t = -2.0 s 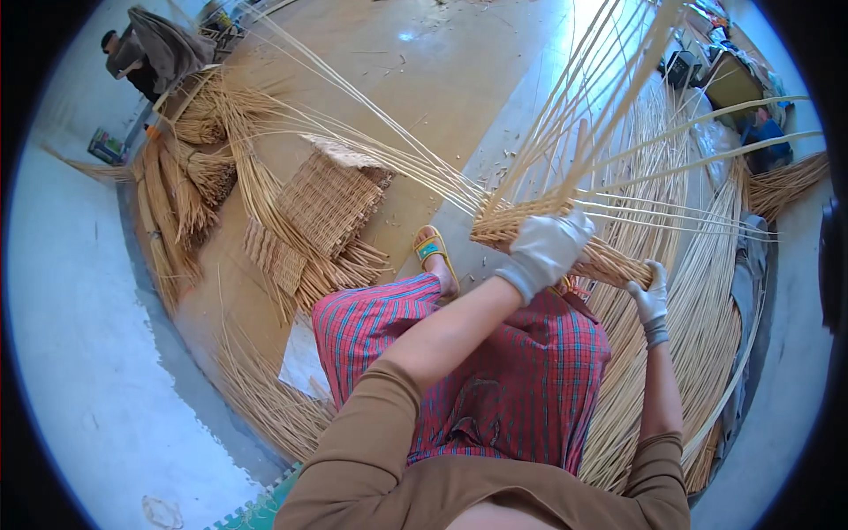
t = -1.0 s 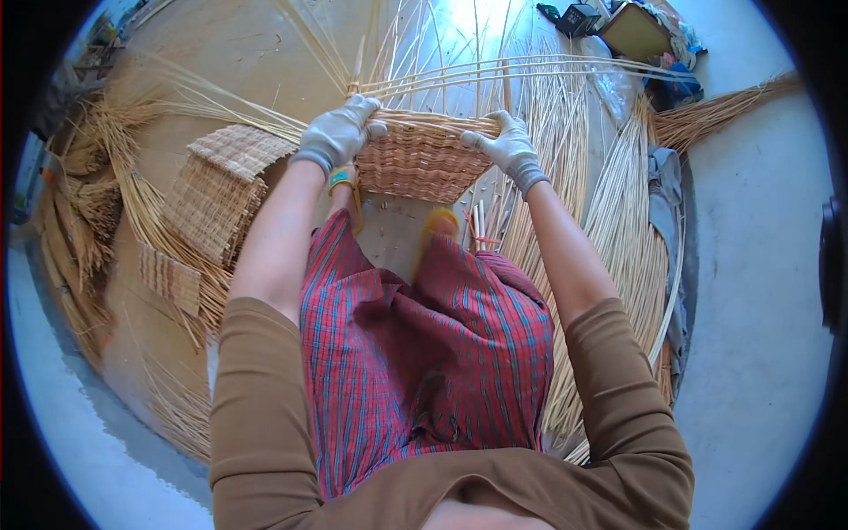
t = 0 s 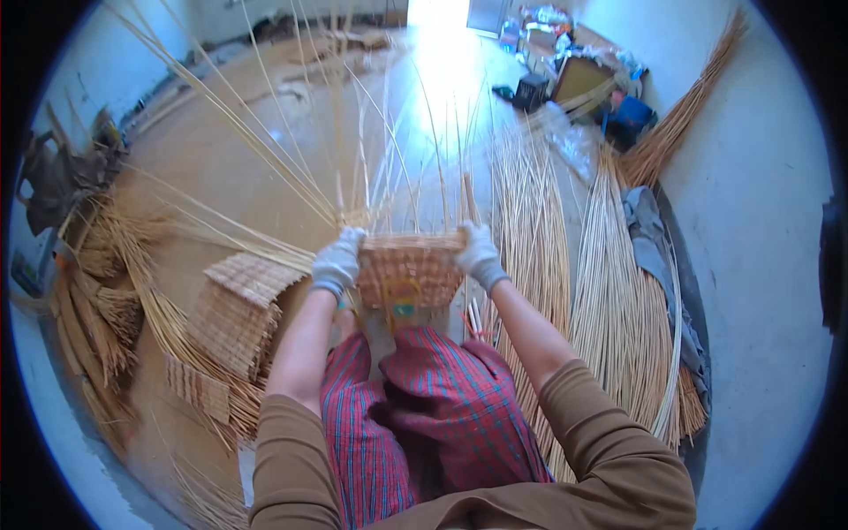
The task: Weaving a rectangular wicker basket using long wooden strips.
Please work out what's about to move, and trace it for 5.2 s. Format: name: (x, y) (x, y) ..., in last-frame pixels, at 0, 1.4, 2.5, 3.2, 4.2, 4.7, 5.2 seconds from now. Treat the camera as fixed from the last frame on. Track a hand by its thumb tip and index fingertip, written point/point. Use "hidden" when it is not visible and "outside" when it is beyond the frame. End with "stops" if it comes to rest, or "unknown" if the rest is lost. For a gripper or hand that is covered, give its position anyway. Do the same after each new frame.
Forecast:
rectangular wicker basket: (411, 268) (421, 388) (438, 390) (387, 397) (407, 384) stops
small bunch of long wicker strips: hidden hidden hidden hidden (561, 418) (554, 417) (596, 410)
left hand: (358, 248)/(362, 235) (384, 465)/(368, 438) (461, 390)/(471, 362) (500, 419)/(491, 389) (538, 504)/(548, 491) (541, 493)/(549, 485) (542, 475)/(551, 463)
right hand: (446, 253)/(461, 228) (516, 413)/(537, 382) (540, 325)/(515, 317) (452, 332)/(448, 324) (561, 424)/(569, 422) (549, 422)/(558, 419) (592, 420)/(590, 417)

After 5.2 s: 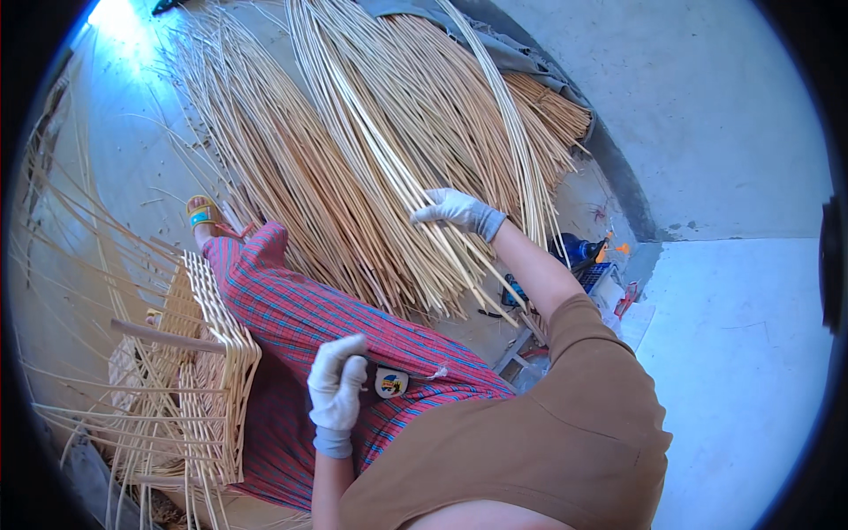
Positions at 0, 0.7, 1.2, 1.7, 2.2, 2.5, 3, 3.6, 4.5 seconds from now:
small bunch of long wicker strips: (413, 199) (171, 415) (257, 331) (302, 359) (311, 317) stops
long wicker strip: hidden hidden hidden (273, 262) (288, 221) (266, 207) (113, 278) (188, 249) (230, 182)
left hand: (364, 360)/(362, 339) (328, 490)/(270, 478) (285, 464)/(276, 457) (309, 466)/(281, 454) (216, 356)/(203, 349) (239, 353)/(237, 354) (220, 345)/(233, 355) (276, 334)/(239, 315) (276, 334)/(201, 336)
right hand: (414, 217)/(412, 213) (214, 507)/(165, 485) (268, 434)/(259, 421) (277, 228)/(275, 215) (261, 261)/(259, 255) (251, 261)/(250, 253) (142, 212)/(136, 207) (140, 300)/(160, 309) (246, 167)/(231, 206)

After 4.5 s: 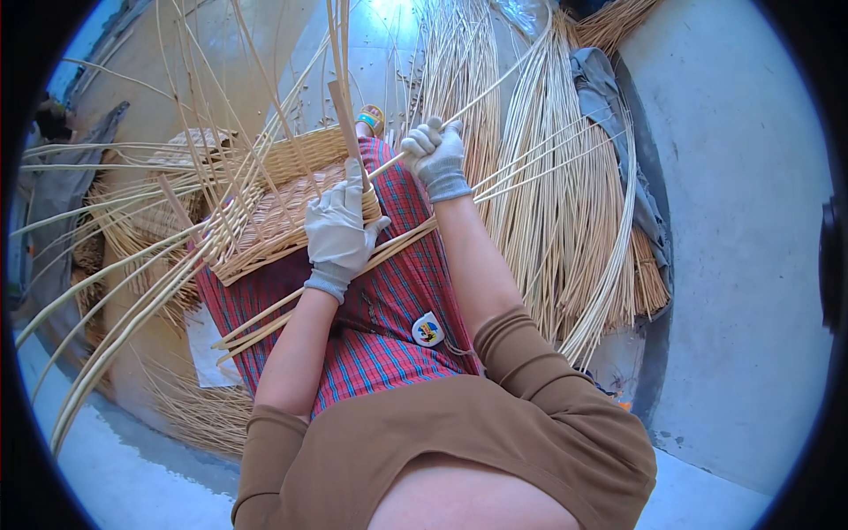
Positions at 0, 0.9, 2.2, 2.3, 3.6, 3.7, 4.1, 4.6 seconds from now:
small bunch of long wicker strips: (411, 236) (411, 236) (370, 259) (365, 258) (398, 247) stops
long wicker strip: (457, 115) hidden (387, 69) stops
long wicker strip: hidden hidden hidden hidden (461, 140) (384, 130) (286, 49) (490, 135)
left hand: (386, 222)/(349, 162) (308, 226)/(318, 229) (311, 284)/(307, 264) (296, 294)/(291, 277) (324, 215)/(321, 224) (321, 210)/(320, 221) (308, 198)/(317, 218) (335, 195)/(317, 218)
right hand: (463, 120)/(443, 127) (325, 166)/(335, 148) (358, 163)/(369, 145) (358, 166)/(371, 147) (390, 168)/(398, 163) (359, 146)/(362, 135) (268, 80)/(284, 59) (456, 159)/(414, 169)

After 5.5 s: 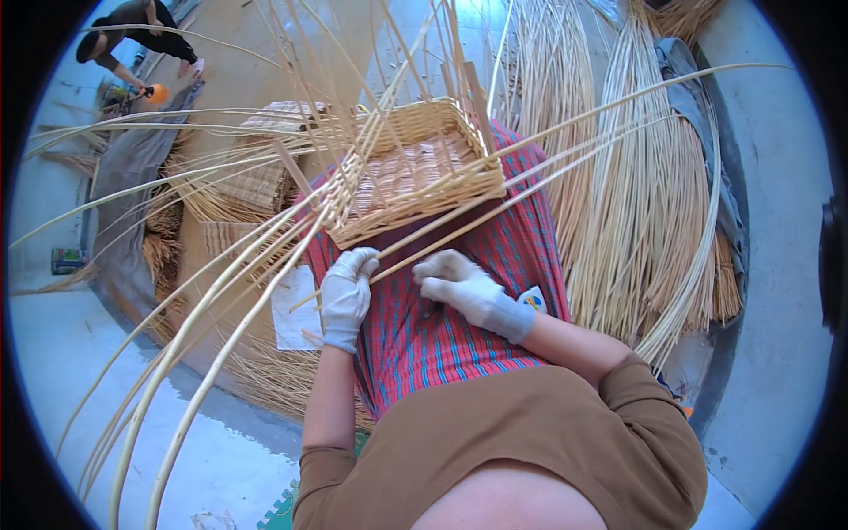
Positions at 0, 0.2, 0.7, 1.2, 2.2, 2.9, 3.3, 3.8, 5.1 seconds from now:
small bunch of long wicker strips: (457, 221) (453, 233) (477, 230) (470, 258) stops
long wicker strip: (464, 209) (461, 219) (585, 134) (555, 161) (491, 137) (328, 71) (459, 95) (415, 114) (459, 57)
left hand: (374, 262)/(373, 253) (377, 264)/(377, 255) (391, 264)/(389, 249) (384, 240)/(353, 202) (411, 194)/(405, 205) (387, 181)/(395, 193) (406, 182)/(396, 199) (394, 175)/(394, 192) (467, 159)/(457, 172)
right hand: (429, 281)/(428, 262) (433, 297)/(437, 295) (549, 144)/(553, 138) (491, 170)/(501, 170) (468, 146)/(479, 138) (327, 84)/(326, 59) (495, 130)/(472, 130) (447, 154)/(441, 167) (507, 78)/(523, 79)

